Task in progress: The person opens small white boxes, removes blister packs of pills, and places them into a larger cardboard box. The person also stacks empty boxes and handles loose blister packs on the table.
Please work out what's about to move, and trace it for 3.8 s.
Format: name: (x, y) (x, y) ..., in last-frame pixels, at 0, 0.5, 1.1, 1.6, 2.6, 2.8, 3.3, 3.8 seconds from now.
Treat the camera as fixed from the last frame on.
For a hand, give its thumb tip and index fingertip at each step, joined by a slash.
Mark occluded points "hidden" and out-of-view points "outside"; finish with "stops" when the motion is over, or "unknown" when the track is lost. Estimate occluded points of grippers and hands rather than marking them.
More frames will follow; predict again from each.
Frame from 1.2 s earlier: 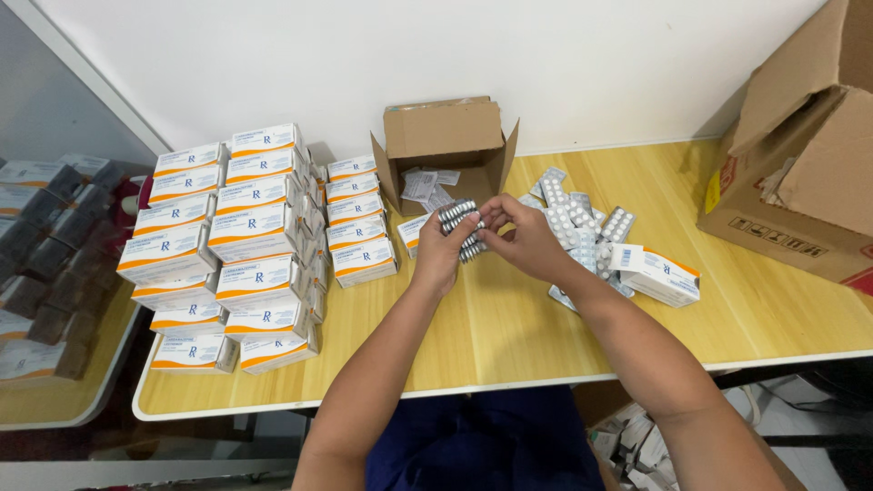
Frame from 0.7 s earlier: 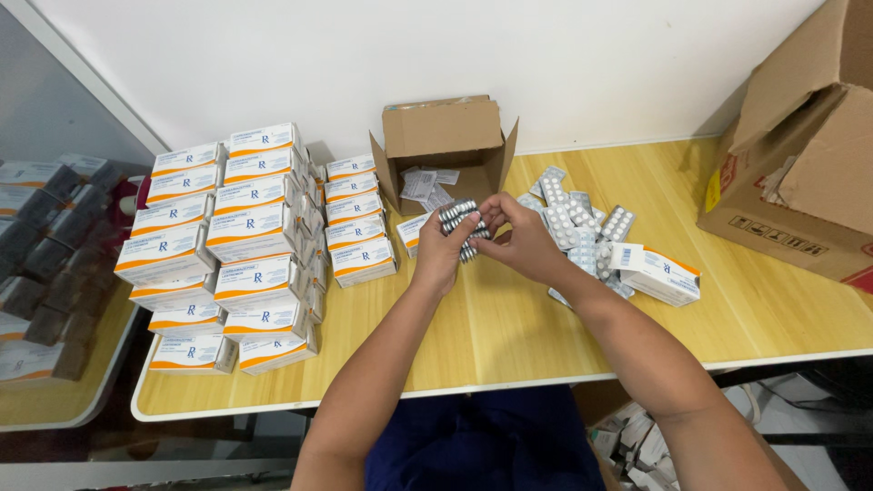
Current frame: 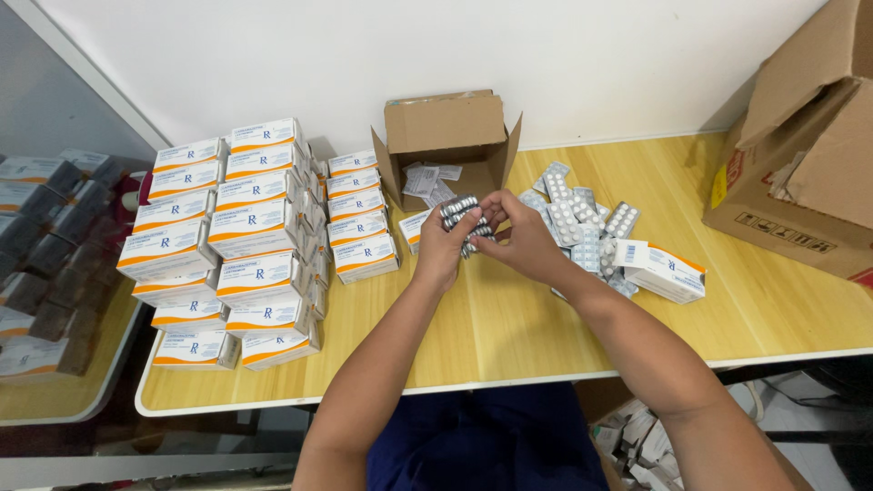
silver blister pack of white pills: (563, 221) (563, 221) (560, 217) (471, 210) hidden hidden hidden hidden
left hand: (475, 211)/(469, 205) (474, 213)/(467, 205) (473, 210)/(466, 205) (459, 202)/(464, 200) (479, 215)/(467, 207) (478, 215)/(467, 207) (474, 213)/(466, 206) (474, 208)/(466, 199)
right hand: (471, 243)/(482, 209) (464, 255)/(473, 213) (559, 233)/(563, 196) (486, 232)/(496, 227) (487, 236)/(484, 222) (486, 237)/(486, 221) (485, 235)/(485, 219) (485, 236)/(485, 213)

